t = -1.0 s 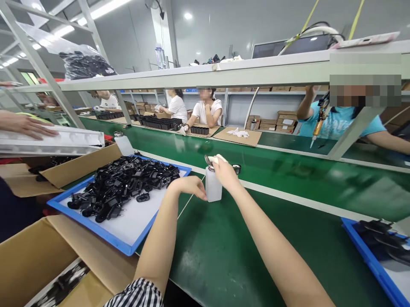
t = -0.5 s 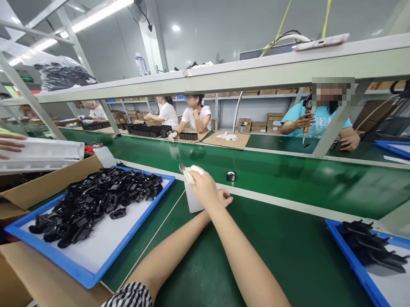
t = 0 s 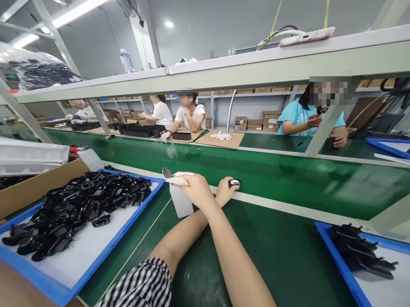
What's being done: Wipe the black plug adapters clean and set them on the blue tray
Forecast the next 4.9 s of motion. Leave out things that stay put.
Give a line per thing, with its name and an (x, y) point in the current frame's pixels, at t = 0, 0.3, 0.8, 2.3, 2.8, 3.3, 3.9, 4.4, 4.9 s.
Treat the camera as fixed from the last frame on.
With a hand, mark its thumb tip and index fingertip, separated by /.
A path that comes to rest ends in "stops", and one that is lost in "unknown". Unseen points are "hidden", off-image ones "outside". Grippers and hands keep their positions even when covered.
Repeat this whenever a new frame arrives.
white wiping cloth: (190, 178) (198, 178) (226, 217) (230, 231) (232, 237) (241, 241) (250, 246) stops
black plug adapter body: (234, 184) (222, 221) (219, 231) (219, 233) (221, 233) (219, 235) (219, 235) (219, 235) (221, 233)
black pronged adapter cover: hidden hidden hidden hidden hidden (90, 228) (103, 220) (228, 212) (225, 226)
left hand: (237, 188)/(234, 182) (229, 232)/(228, 220) (217, 245)/(221, 231) (218, 244)/(220, 231) (219, 245)/(219, 230) (206, 243)/(204, 229) (114, 218)/(108, 221) (221, 217)/(224, 208) (224, 247)/(225, 226)

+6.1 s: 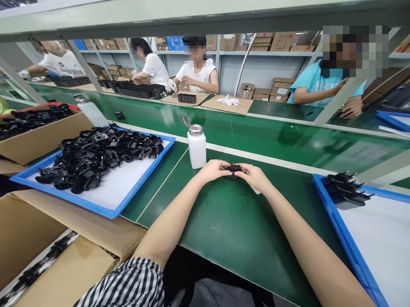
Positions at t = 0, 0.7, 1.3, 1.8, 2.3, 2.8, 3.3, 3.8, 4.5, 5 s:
black plug adapter body: (233, 174) (235, 171) (236, 171) (236, 172) (233, 175) (237, 182) (237, 186) (237, 185) (368, 201) (362, 211)
black pronged adapter cover: (234, 168) (235, 168) (237, 168) (236, 169) (234, 173) (238, 180) (238, 183) (238, 183) (373, 196) (366, 205)
left hand: (231, 173)/(231, 166) (228, 174)/(231, 170) (229, 174)/(229, 171) (228, 174)/(229, 171) (235, 179)/(233, 174) (236, 186)/(234, 181) (233, 188)/(233, 187) (233, 188)/(234, 186) (234, 179)/(234, 172) (234, 176)/(234, 175)
right hand: (235, 172)/(232, 166) (235, 174)/(234, 170) (235, 175)/(234, 171) (235, 175)/(234, 171) (236, 181)/(236, 174) (241, 189)/(244, 184) (239, 191)/(242, 185) (239, 190)/(243, 184) (358, 207)/(347, 194) (347, 213)/(357, 202)

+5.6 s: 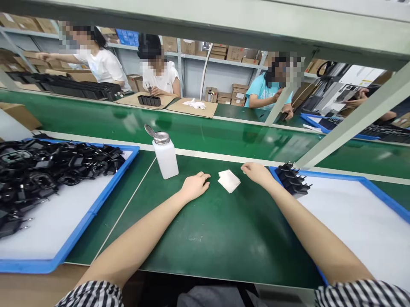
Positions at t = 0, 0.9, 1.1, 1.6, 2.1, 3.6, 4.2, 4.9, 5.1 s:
white wiping cloth: (229, 181) (232, 182) (233, 182) (233, 182) (237, 180) (238, 160) (231, 160) (212, 168) (219, 167)
black plug adapter body: (108, 128) (108, 128) (108, 128) (108, 128) (108, 128) (227, 145) (211, 170) (204, 173) (206, 172)
left hand: (208, 182)/(210, 177) (233, 174)/(231, 174) (233, 176)/(232, 174) (228, 179)/(224, 176) (245, 200)/(244, 181) (229, 149)/(221, 142) (214, 175)/(212, 169) stops
right hand: (242, 169)/(241, 174) (240, 161)/(237, 163) (241, 161)/(237, 163) (241, 162)/(237, 164) (240, 161)/(237, 164) (239, 158)/(237, 156) (231, 157)/(229, 158) (209, 174)/(205, 170) (222, 164)/(221, 165)

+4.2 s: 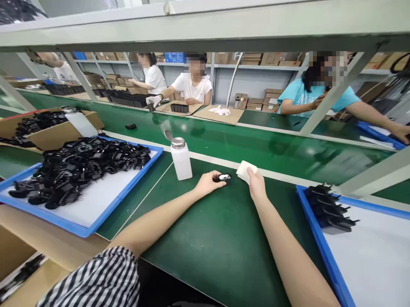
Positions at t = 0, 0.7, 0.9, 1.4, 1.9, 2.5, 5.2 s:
white wiping cloth: (246, 171) (223, 176) (231, 176) (244, 178) (241, 182) (241, 184) hidden
left hand: (225, 183)/(224, 177) (222, 185)/(221, 181) (224, 185)/(223, 179) (223, 186)/(223, 177) (220, 192)/(222, 180) (130, 169)/(130, 159) unknown
right hand: (247, 167)/(244, 168) (220, 182)/(216, 177) (235, 173)/(234, 175) (246, 171)/(244, 171) (242, 174)/(240, 174) (244, 173)/(247, 169) unknown

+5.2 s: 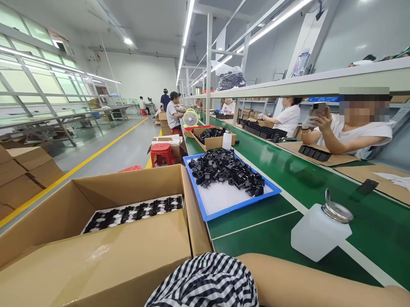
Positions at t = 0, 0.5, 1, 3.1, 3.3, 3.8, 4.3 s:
black plug adapter body: (298, 177) (298, 177) (298, 177) hidden outside outside outside

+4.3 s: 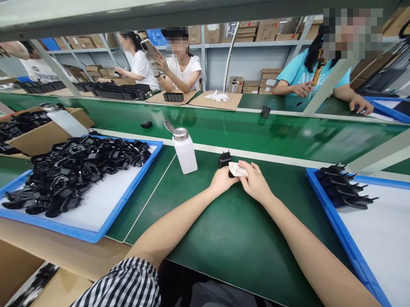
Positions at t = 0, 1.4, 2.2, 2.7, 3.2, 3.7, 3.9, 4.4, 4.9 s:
white wiping cloth: (238, 170) (257, 172) hidden hidden (260, 174) stops
black plug adapter body: (225, 159) (225, 159) (225, 159) (225, 159) (225, 159) (225, 159) (225, 159) (223, 157) (373, 200)
black pronged adapter cover: (225, 156) (225, 156) (225, 156) (225, 156) (225, 156) (225, 156) (225, 156) (224, 154) (381, 194)
black plug adapter body: (232, 174) (239, 174) (242, 170) (243, 172) (243, 172) (243, 174) (242, 165) (225, 163) (376, 213)
black pronged adapter cover: hidden (121, 152) (231, 171) (236, 171) (243, 169) (243, 169) (242, 162) (226, 160) (397, 210)
left hand: (241, 178)/(237, 171) (124, 155)/(126, 153) (231, 175)/(234, 168) (239, 177)/(239, 169) (239, 177)/(237, 171) (239, 178)/(238, 169) (238, 175)/(235, 168) (215, 180)/(215, 172) (220, 169)/(216, 168)
right hand: (244, 172)/(239, 161) (262, 162)/(264, 154) (241, 171)/(238, 168) (243, 175)/(239, 167) (243, 177)/(241, 170) (244, 177)/(241, 171) (241, 172)/(238, 166) (225, 174)/(221, 155) (371, 229)/(363, 192)

